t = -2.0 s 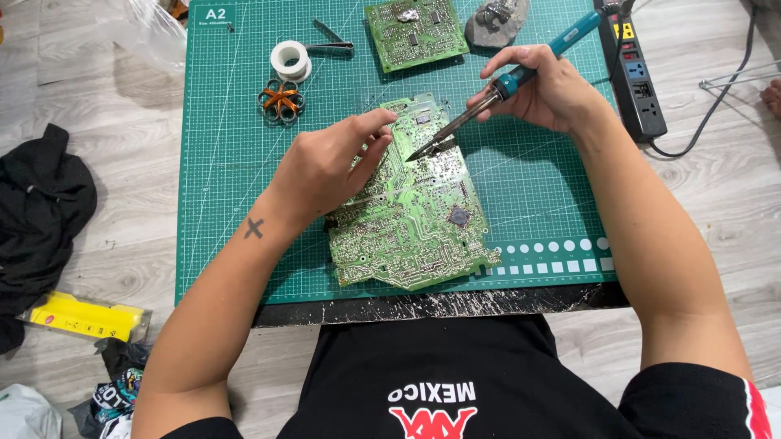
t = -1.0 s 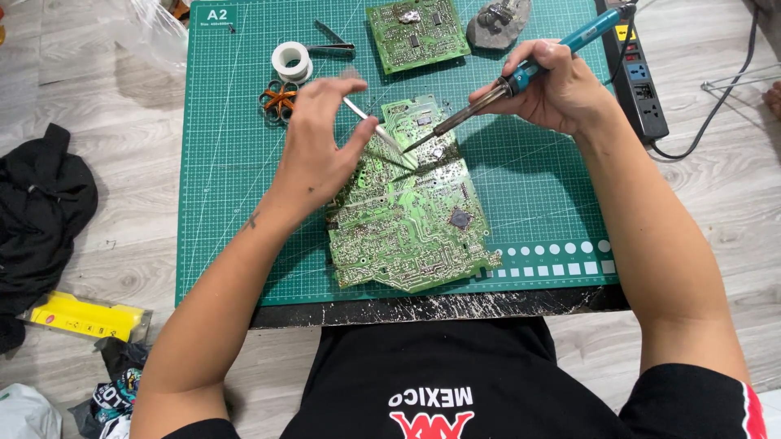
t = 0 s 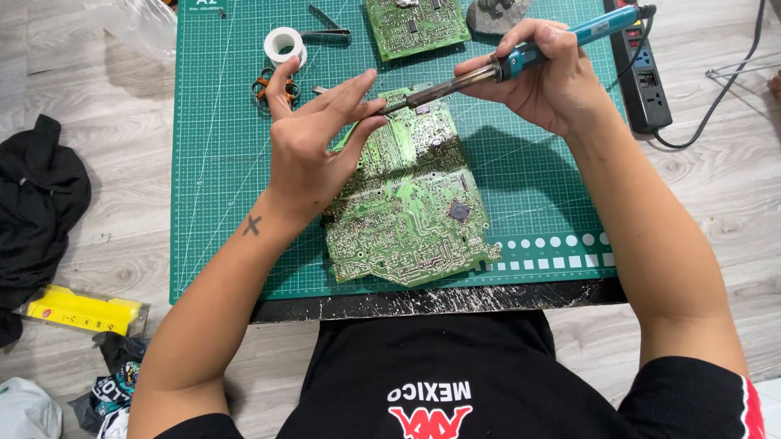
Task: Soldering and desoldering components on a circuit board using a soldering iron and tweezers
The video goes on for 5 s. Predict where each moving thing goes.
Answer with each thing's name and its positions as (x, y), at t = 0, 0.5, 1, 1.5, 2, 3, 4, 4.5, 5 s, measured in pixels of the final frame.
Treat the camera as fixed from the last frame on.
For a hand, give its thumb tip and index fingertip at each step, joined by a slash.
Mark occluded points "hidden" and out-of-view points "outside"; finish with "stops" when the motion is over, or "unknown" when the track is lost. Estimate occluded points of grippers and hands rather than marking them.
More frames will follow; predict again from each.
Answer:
teal-handled soldering iron: (506, 67) (507, 64) (489, 51) (455, 106) (464, 97) (464, 92) (504, 43) (491, 60) (498, 53)
left hand: (384, 117)/(372, 76) (379, 113)/(365, 74) (353, 88)/(354, 66) (393, 123)/(388, 109) (388, 121)/(385, 104) (384, 123)/(374, 113) (376, 112)/(365, 86) (383, 118)/(377, 104) (373, 110)/(371, 99)
right hand: (537, 32)/(504, 53) (545, 30)/(505, 52) (504, 24)/(481, 35) (473, 85)/(437, 95) (495, 70)/(456, 83) (463, 104)/(450, 78) (529, 34)/(498, 33) (518, 51)/(489, 43) (523, 43)/(524, 23)

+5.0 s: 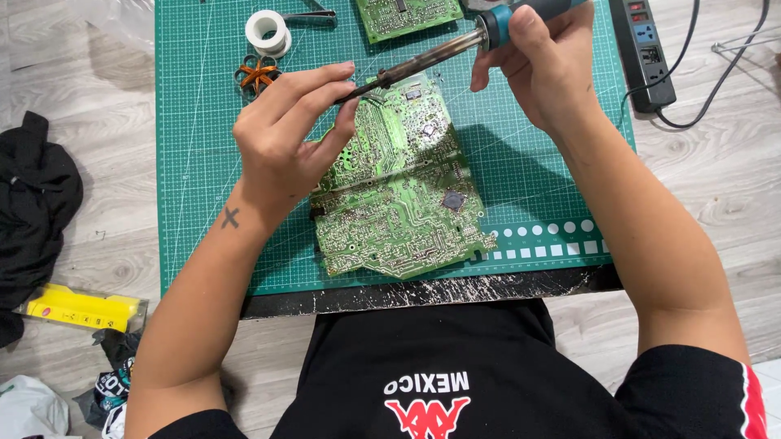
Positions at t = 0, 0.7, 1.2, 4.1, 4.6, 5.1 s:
teal-handled soldering iron: (488, 30) (495, 42) (497, 49) hidden hidden (493, 54)
left hand: (356, 98)/(353, 85) (351, 100)/(351, 90) (355, 102)/(355, 93) (350, 109)/(357, 58) (362, 104)/(365, 66) (367, 105)/(352, 68)
right hand: (515, 20)/outside (537, 13)/(527, 13) (530, 20)/(510, 36) unknown

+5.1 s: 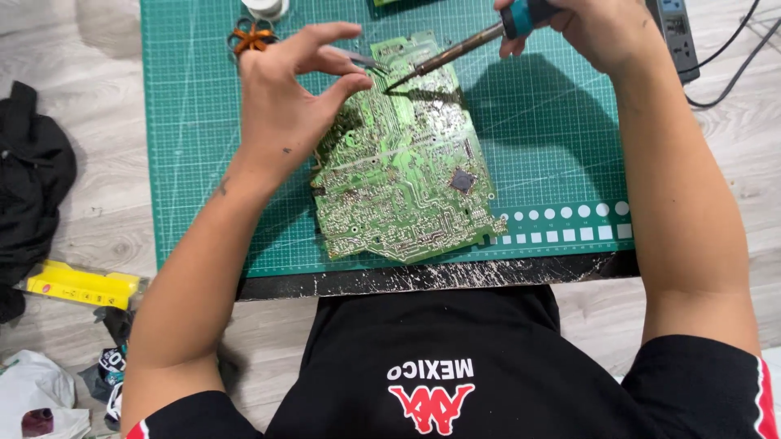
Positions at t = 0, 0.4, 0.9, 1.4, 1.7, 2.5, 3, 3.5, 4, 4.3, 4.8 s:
teal-handled soldering iron: (515, 21) (509, 28) (532, 9) (534, 14) (570, 13) (535, 47) (528, 49) (530, 50) (528, 51) (526, 51) (522, 51)
left hand: (376, 77)/(360, 34) (381, 94)/(368, 49) (370, 100)/(399, 57) (454, 199)/(455, 194) (442, 169)/(440, 176) (444, 164)/(436, 170) (450, 162)/(437, 162) (453, 173)/(455, 166) (453, 189)/(451, 178) (448, 202)/(442, 175) (447, 208)/(438, 177)
right hand: outside (486, 61)/(495, 25) (502, 28)/(499, 20) (507, 34)/(497, 33) (542, 45)/(531, 51) (511, 76)/(506, 84) (506, 79)/(503, 87) (502, 79)/(499, 88) (503, 80)/(498, 88) (501, 77)/(498, 88) (498, 73)/(500, 89)

